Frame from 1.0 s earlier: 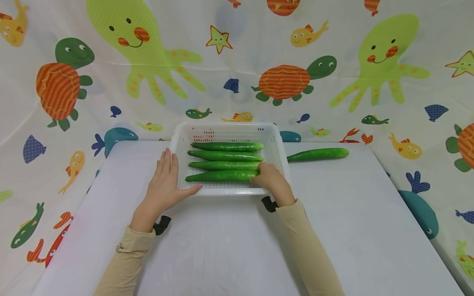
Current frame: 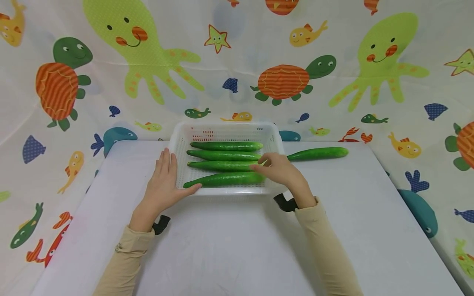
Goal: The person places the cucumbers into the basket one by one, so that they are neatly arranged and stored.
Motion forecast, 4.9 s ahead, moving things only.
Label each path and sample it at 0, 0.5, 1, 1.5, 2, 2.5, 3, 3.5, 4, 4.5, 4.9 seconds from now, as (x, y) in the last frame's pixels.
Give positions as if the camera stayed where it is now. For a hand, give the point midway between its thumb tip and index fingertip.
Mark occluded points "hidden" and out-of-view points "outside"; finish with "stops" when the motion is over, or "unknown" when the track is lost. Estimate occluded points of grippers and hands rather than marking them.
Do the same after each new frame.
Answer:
green cucumber: (318, 154) (318, 154) (318, 154) (316, 153) (318, 160) (320, 166) (322, 174) (324, 179) (326, 174) (332, 163) (336, 153)
right hand: (251, 166) (302, 135) (339, 134) (335, 151) (332, 159) (333, 168) (335, 178) (338, 181) (341, 177) (352, 165) (361, 157)

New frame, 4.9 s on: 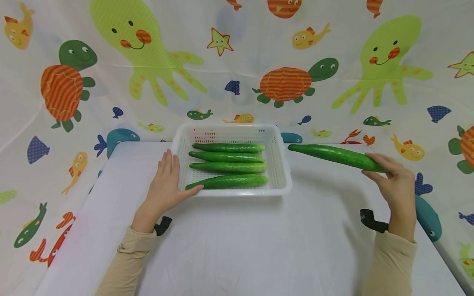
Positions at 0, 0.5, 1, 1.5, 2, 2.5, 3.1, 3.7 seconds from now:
green cucumber: (338, 155) (305, 152) (257, 154) (232, 165) (227, 171) (225, 175) (225, 176) hidden
right hand: (364, 159) (330, 156) (283, 156) (249, 163) (244, 167) (247, 172) (237, 173) unknown

